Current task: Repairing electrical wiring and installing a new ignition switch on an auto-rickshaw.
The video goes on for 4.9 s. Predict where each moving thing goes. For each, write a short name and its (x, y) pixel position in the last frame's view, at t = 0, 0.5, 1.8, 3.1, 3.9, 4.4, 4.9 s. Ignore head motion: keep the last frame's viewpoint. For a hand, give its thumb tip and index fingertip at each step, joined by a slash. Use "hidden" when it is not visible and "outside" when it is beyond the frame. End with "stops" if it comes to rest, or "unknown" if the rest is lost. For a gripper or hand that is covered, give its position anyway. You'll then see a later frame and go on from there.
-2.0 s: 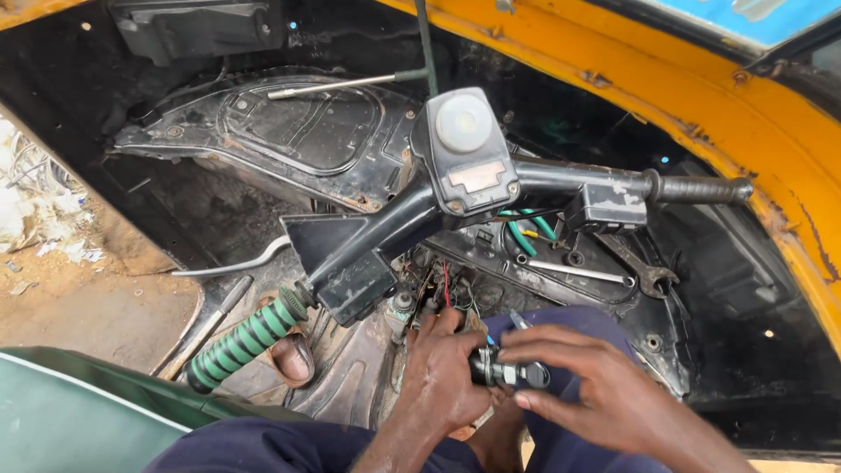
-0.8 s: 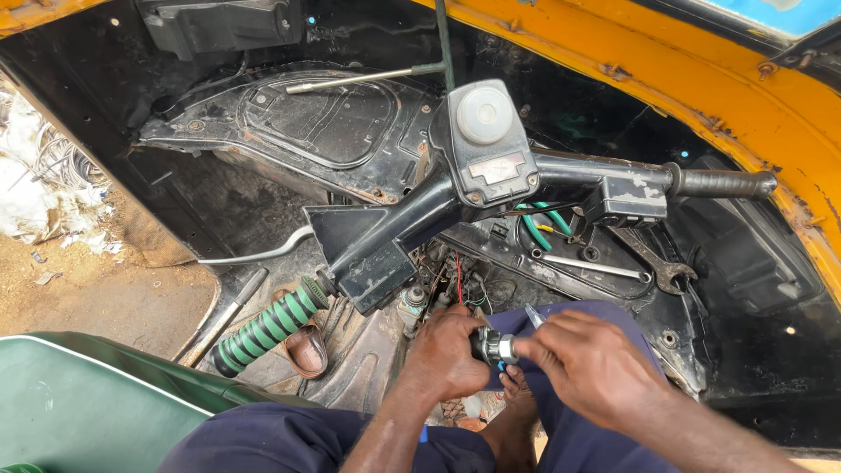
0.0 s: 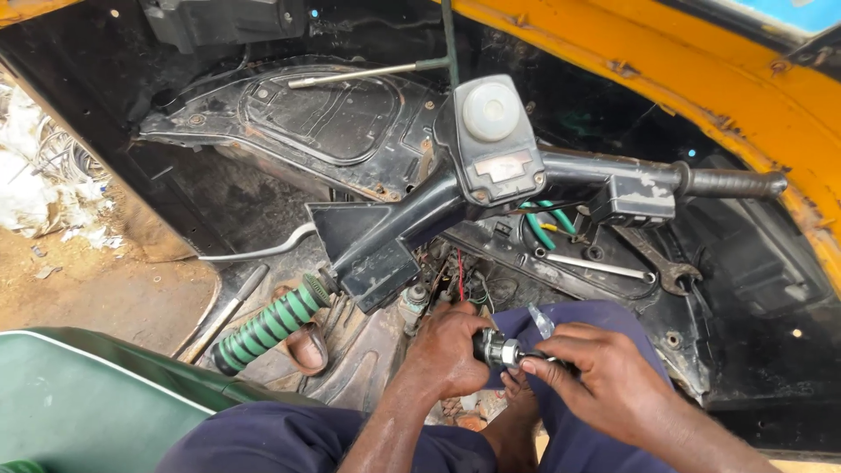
black ignition switch with wires: (490, 347) (483, 329) (483, 328) (479, 320) (480, 325) stops
bunch of black-headed keys: (541, 357) (626, 362) (636, 297) stops
silver hex nut: (510, 352) (495, 334) (500, 326) (497, 319) (500, 323) stops
left hand: (487, 362)/(493, 340) (477, 341)/(486, 314) (486, 343)/(483, 327) (478, 336)/(477, 314) (476, 339)/(482, 319) stops
right hand: (530, 363)/(535, 355) (603, 361)/(618, 361) (492, 328)/(518, 329) (502, 333)/(495, 313) (507, 333)/(495, 309) (506, 330)/(500, 306) (507, 338)/(501, 317)

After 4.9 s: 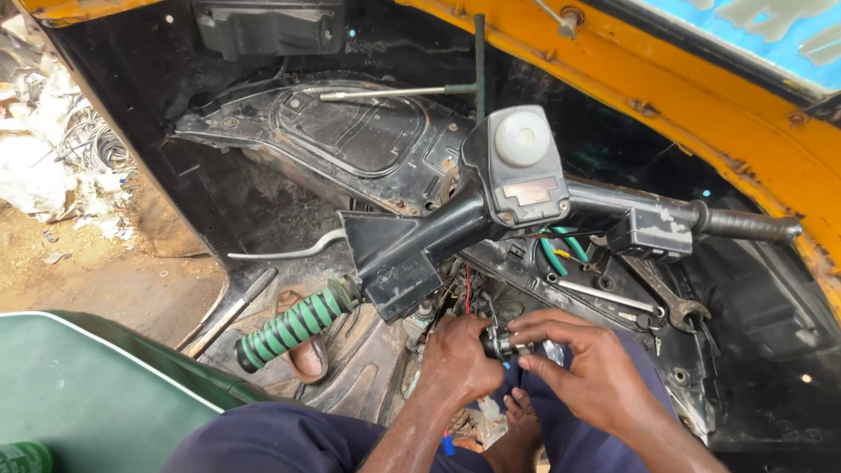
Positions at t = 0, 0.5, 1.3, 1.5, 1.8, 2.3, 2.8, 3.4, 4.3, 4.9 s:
black ignition switch with wires: (497, 343) (496, 337) (498, 342) (525, 332) (601, 321) (509, 359) (510, 355) (527, 339) (507, 323) (503, 325)
silver hex nut: (518, 343) (517, 335) (542, 352) hidden hidden hidden hidden hidden (561, 332) (519, 327)
metal bracket with red button: hidden hidden hidden hidden (503, 322) (505, 337) (509, 336) (527, 319) (506, 300) (513, 303)
left hand: (492, 358)/(492, 340) (484, 361)/(489, 332) (506, 379)/(515, 351) (499, 371)/(519, 328) (498, 305)/(498, 278) (504, 306)/(509, 298) (510, 312)/(515, 305) (540, 353)/(548, 330) (529, 344)/(525, 304) (525, 347)/(506, 305)
right hand: (520, 358)/(515, 337) (535, 360)/(522, 340) (502, 371)/(495, 324) (527, 356)/(530, 317) (607, 340)/(604, 302) (508, 386)/(506, 352) (517, 382)/(514, 346) (537, 360)/(540, 332) (566, 331)/(557, 320) (522, 345)/(514, 312)

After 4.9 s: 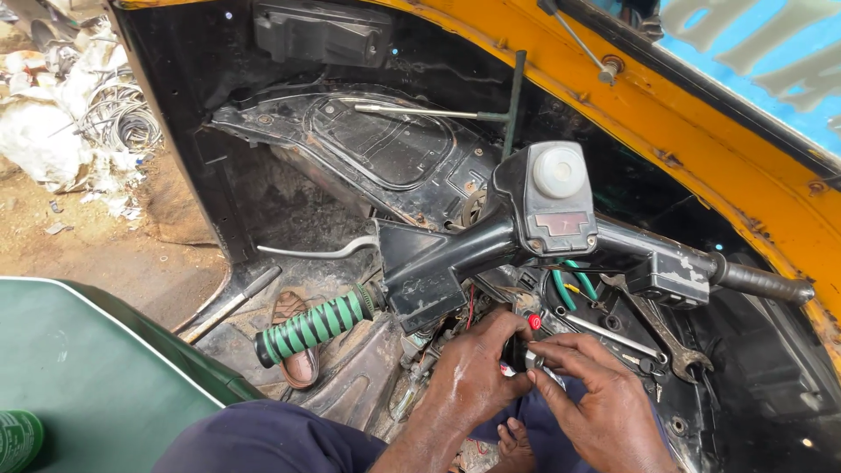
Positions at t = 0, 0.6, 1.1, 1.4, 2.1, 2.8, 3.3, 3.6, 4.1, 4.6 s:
black ignition switch with wires: (516, 355) (515, 354) (523, 362) (524, 357) (520, 362) (517, 365) (519, 365) (523, 364) (520, 368) (540, 389)
silver hex nut: (532, 359) (528, 358) (536, 366) (532, 360) (527, 365) (526, 368) (527, 369) (531, 367) (524, 372) (544, 392)
metal bracket with red button: (528, 334) (531, 334) (536, 338) (528, 335) (525, 340) (526, 343) (525, 340) (528, 340) (522, 345) (540, 368)
left hand: (537, 379)/(522, 335) (540, 386)/(525, 338) (545, 397)/(529, 341) (541, 385)/(521, 336) (536, 383)/(516, 341) (531, 387)/(517, 342) (530, 379)/(515, 343) (527, 379)/(514, 344) (520, 375)/(514, 340) (551, 411)/(526, 326)
right hand: (534, 378)/(528, 343) (547, 391)/(526, 368) (536, 357)/(545, 348) (532, 368)/(549, 329) (539, 354)/(560, 339) (524, 370)/(546, 343) (518, 373)/(542, 349) (521, 374)/(547, 350) (511, 382)/(541, 367) (542, 361)/(567, 352)

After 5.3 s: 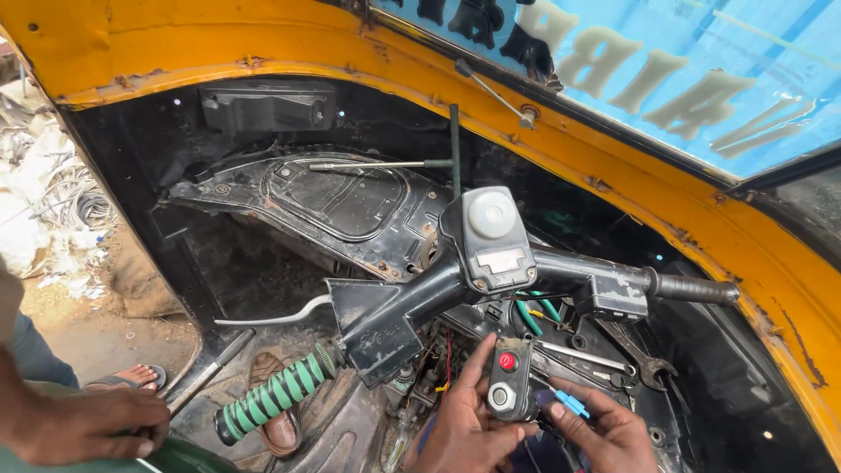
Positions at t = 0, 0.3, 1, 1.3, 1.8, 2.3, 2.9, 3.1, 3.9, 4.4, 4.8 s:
black ignition switch with wires: (501, 395) (504, 403) (500, 408) (507, 409) (498, 406) (491, 401) (507, 426) (510, 424) (519, 444) (511, 428) (476, 402)
silver hex nut: (501, 395) (504, 403) (500, 408) (507, 409) (498, 406) (491, 401) (507, 426) (510, 424) (519, 444) (511, 428) (476, 402)
metal bracket with red button: (507, 376) (510, 382) (507, 386) (515, 386) (498, 381) (494, 381) (513, 401) (514, 400) (529, 409) (519, 396) (482, 376)
large open-end wrench: (631, 348) (631, 348) (631, 348) (631, 348) (631, 348) (621, 389) (607, 452) (603, 446) (627, 373) (627, 387) (592, 452)
left hand: (523, 429)/(490, 337) (525, 426)/(498, 340) (523, 422)/(505, 343) (524, 436)/(509, 351) (521, 434)/(484, 352) (511, 430)/(485, 352) (528, 429)/(505, 368) (523, 428)/(503, 366) (541, 429)/(521, 377) (532, 423)/(513, 366) (508, 400)/(479, 343)
right hand: (557, 410)/(550, 384) (562, 411)/(565, 377) (560, 429)/(534, 387) (578, 423)/(550, 364) (620, 394)/(613, 374) (605, 325)/(609, 319) (585, 462)/(584, 442) (588, 460)/(584, 447) (667, 354)/(670, 321) (671, 377)/(675, 358) outside/(665, 466)

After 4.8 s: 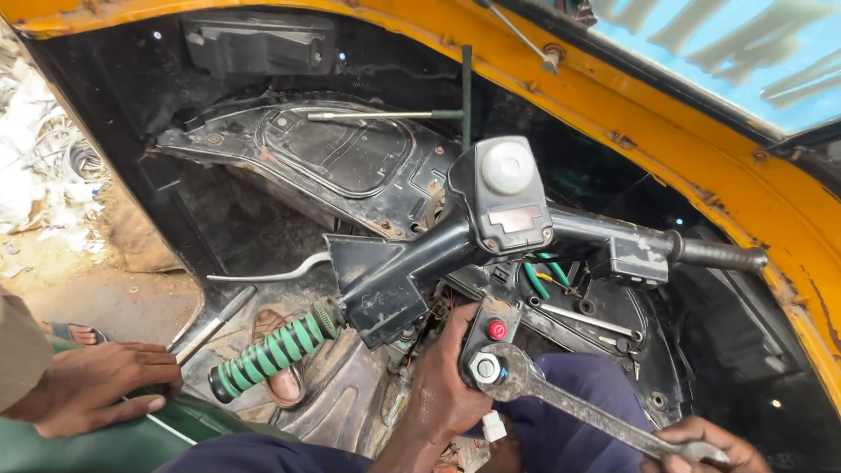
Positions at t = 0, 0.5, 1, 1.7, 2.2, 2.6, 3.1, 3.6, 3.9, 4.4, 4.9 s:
black ignition switch with wires: (485, 368) (502, 387) (511, 394) (473, 404) (460, 406) (460, 390) (460, 387) (450, 386) (452, 383) (462, 380) (462, 377)
bunch of black-headed keys: (628, 355) (628, 355) (628, 355) (628, 355) (628, 355) (628, 355) (628, 355) (624, 345) (634, 343) (528, 373) (523, 373)
silver hex nut: (485, 368) (502, 387) (511, 394) (479, 401) (460, 406) (460, 390) (460, 387) (450, 386) (452, 383) (462, 380) (462, 377)
metal bracket with red button: (491, 342) (508, 357) (523, 366) (481, 356) (463, 371) (461, 362) (461, 361) (448, 361) (451, 357) (461, 354) (461, 351)
large open-end wrench: (598, 418) (529, 443) (569, 421) (515, 417) (503, 419) (593, 286) hidden hidden hidden hidden hidden
left hand: (519, 366)/(490, 308) (521, 368)/(497, 320) (539, 399)/(518, 329) (504, 339)/(501, 357) (479, 332)/(476, 355) (468, 316)/(467, 349) (453, 305)/(468, 325) (436, 304)/(466, 335) (440, 305)/(461, 333) (450, 305)/(471, 333) (447, 301)/(472, 333)
right hand: (677, 449)/(671, 433) (539, 452)/(534, 462) (565, 428)/(560, 428) (520, 425)/(531, 419) (518, 427)/(522, 435) (587, 294)/(590, 277) (616, 298)/(625, 287) (618, 358)/(625, 340) (628, 350)/(620, 346) (549, 369)/(523, 371) (548, 365)/(522, 372)

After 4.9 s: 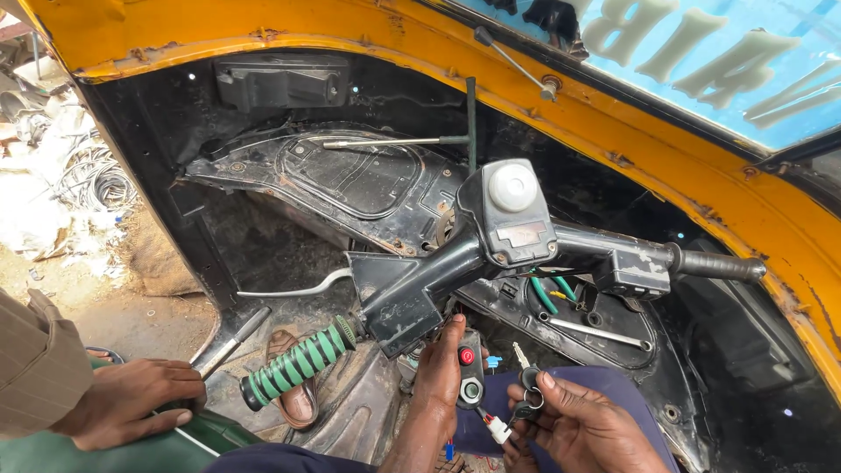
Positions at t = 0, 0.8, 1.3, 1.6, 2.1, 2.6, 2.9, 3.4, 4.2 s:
bunch of black-headed keys: (530, 384) (508, 403) (495, 410) (482, 403) (497, 428) (493, 417) (490, 411) (487, 424) (497, 442)
metal bracket with red button: (469, 365) (472, 362) (480, 357) (471, 359) (492, 371) (486, 369) (481, 365) (473, 370) (473, 375)
left hand: (455, 316)/(480, 347) (454, 313)/(482, 347) (465, 322)/(474, 345) (454, 321)/(468, 325) (490, 338)/(486, 353) (468, 336)/(483, 350) (460, 331)/(479, 343) (456, 335)/(474, 347) (454, 341)/(472, 344)
right hand: (554, 378)/(528, 385) (502, 405)/(509, 399) (491, 393)/(493, 414) (517, 368)/(476, 413) (484, 408)/(489, 417) (487, 405)/(505, 419) (505, 370)/(475, 416) (479, 394)/(480, 423) (494, 422)/(490, 457)

